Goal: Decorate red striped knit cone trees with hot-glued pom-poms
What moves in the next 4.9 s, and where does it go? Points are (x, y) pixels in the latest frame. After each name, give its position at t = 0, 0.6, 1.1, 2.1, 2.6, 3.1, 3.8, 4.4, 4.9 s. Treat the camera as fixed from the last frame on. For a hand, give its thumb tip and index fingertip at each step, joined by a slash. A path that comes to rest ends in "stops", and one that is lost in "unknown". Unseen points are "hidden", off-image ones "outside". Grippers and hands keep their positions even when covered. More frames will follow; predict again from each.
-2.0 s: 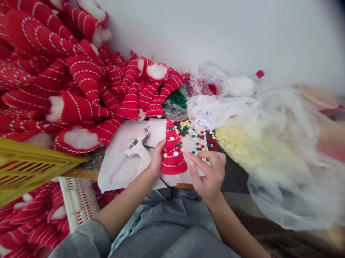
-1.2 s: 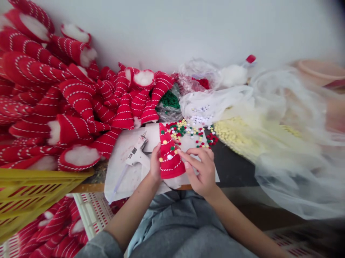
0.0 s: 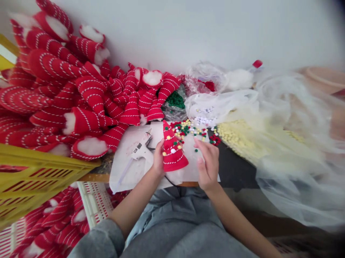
red striped cone tree with pom-poms: (173, 150) (89, 246) hidden hidden hidden hidden hidden hidden hidden
red striped knit cone tree: (131, 111) (131, 111) (131, 111) (142, 130) (157, 156) (94, 154) (107, 145) (158, 145) (159, 145)
white hot glue gun: (141, 149) (141, 149) (141, 149) (141, 149) (141, 150) (142, 151) (207, 151) (193, 183) (191, 180)
left hand: (166, 137)/(175, 139) (89, 220)/(102, 220) (102, 213)/(104, 209) (140, 117)/(141, 114) (120, 155)/(142, 144) (70, 145)/(97, 139) (80, 133)/(108, 131) (148, 134)/(159, 133) (150, 134)/(160, 134)
right hand: (199, 158)/(195, 140) (203, 154)/(200, 146) (199, 155)/(197, 149) (184, 163)/(185, 146) (165, 157)/(161, 142) (148, 158)/(158, 146) (193, 156)/(192, 149) (187, 185)/(186, 186) (186, 185)/(187, 187)

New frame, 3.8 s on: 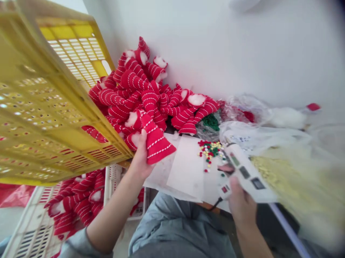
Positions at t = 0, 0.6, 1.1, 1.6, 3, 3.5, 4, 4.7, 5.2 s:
red striped knit cone tree: (156, 141) (188, 154) (189, 155) (189, 155) (192, 157) (192, 156) (192, 156) (188, 157) (189, 157)
white hot glue gun: (245, 176) (223, 202) (221, 199) (226, 201) hidden (213, 196) (214, 199) (224, 182) (224, 184)
left hand: (144, 126)/(158, 131) (182, 143)/(191, 144) (183, 143)/(192, 145) (182, 144)/(191, 145) (187, 148)/(194, 151) (188, 147)/(192, 151) (186, 147)/(193, 149) (184, 146)/(193, 146) (184, 145)/(192, 146)
right hand: (226, 176)/(224, 170) (214, 203)/(212, 204) (212, 202)/(211, 205) (216, 202)/(211, 201) unknown

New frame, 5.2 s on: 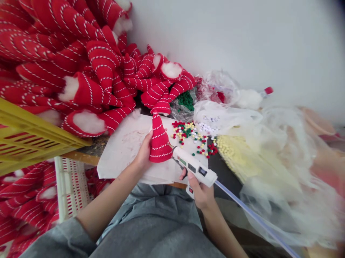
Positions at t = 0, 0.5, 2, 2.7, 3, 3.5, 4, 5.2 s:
red striped knit cone tree: (160, 142) (160, 141) (163, 143) (163, 143) (164, 143) (164, 145) stops
white hot glue gun: (194, 168) (196, 168) (186, 168) (185, 170) (192, 168) (188, 158) (190, 162) (192, 148)
left hand: (155, 129)/(165, 129) (154, 129)/(164, 129) (159, 133)/(168, 133) (159, 132)/(168, 133) (159, 133)/(168, 133) (160, 134)/(168, 134) (159, 133)/(168, 135) (162, 135)/(168, 136)
right hand: (188, 171)/(182, 174) (190, 173)/(183, 174) (180, 172)/(177, 176) (179, 175)/(177, 177) (184, 173)/(182, 175) (180, 164)/(180, 166) (183, 165)/(181, 168) (184, 152)/(181, 157)

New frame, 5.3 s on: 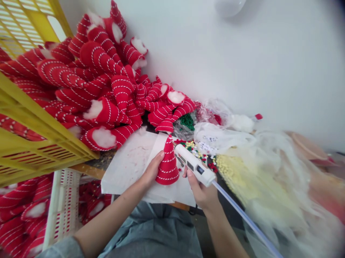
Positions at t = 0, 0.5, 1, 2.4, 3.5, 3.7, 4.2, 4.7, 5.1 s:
red striped knit cone tree: (168, 164) (143, 151) (142, 187) (175, 167) (175, 168) (175, 169) (179, 170) stops
white hot glue gun: (195, 166) (189, 161) (149, 142) (143, 150) stops
left hand: (166, 152)/(171, 153) (133, 144)/(145, 141) (142, 156)/(156, 153) (173, 154)/(178, 159) (173, 155)/(178, 159) (173, 157)/(179, 159) (179, 158)/(181, 163) stops
right hand: (187, 170)/(185, 174) (181, 168)/(182, 166) (148, 151)/(147, 147) (213, 171)/(206, 166) (201, 178)/(198, 174) (194, 176)/(191, 174) (195, 152)/(191, 148) stops

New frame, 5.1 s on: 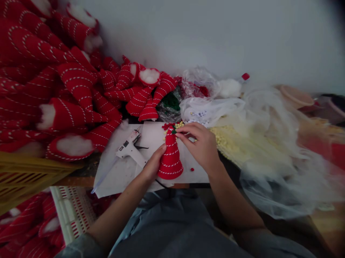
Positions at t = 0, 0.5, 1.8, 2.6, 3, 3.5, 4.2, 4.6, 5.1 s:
green pom-pom: hidden hidden hidden hidden (177, 152) (175, 146) (175, 145) (172, 145) (172, 145)
right hand: (179, 133)/(175, 133) (176, 151)/(176, 144) (203, 142)/(199, 142) (177, 155)/(171, 156) (181, 157)/(176, 157) (174, 168)/(175, 163) (176, 165)/(174, 167) (193, 154)/(191, 152) (198, 151)/(194, 149)

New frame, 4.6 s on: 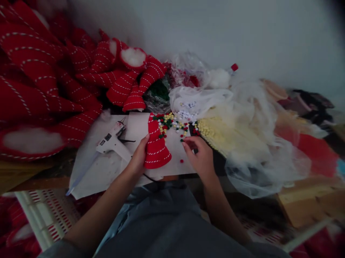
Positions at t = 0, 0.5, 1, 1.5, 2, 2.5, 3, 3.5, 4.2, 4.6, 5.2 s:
yellow pom-pom: hidden hidden hidden (164, 134) (167, 147) (167, 147) (168, 149) (168, 149) (168, 149) hidden hidden
yellow pom-pom: hidden hidden hidden hidden hidden hidden (176, 140) (162, 135) (160, 132) stops
right hand: (182, 145)/(180, 144) (186, 143)/(183, 141) (185, 135)/(181, 135) (169, 134)/(162, 133) (171, 145)/(167, 145) (169, 147)/(164, 147) (174, 141)/(172, 136) (163, 135)/(159, 135) (173, 143)/(172, 146) (167, 148)/(165, 150) (161, 159)/(161, 158)

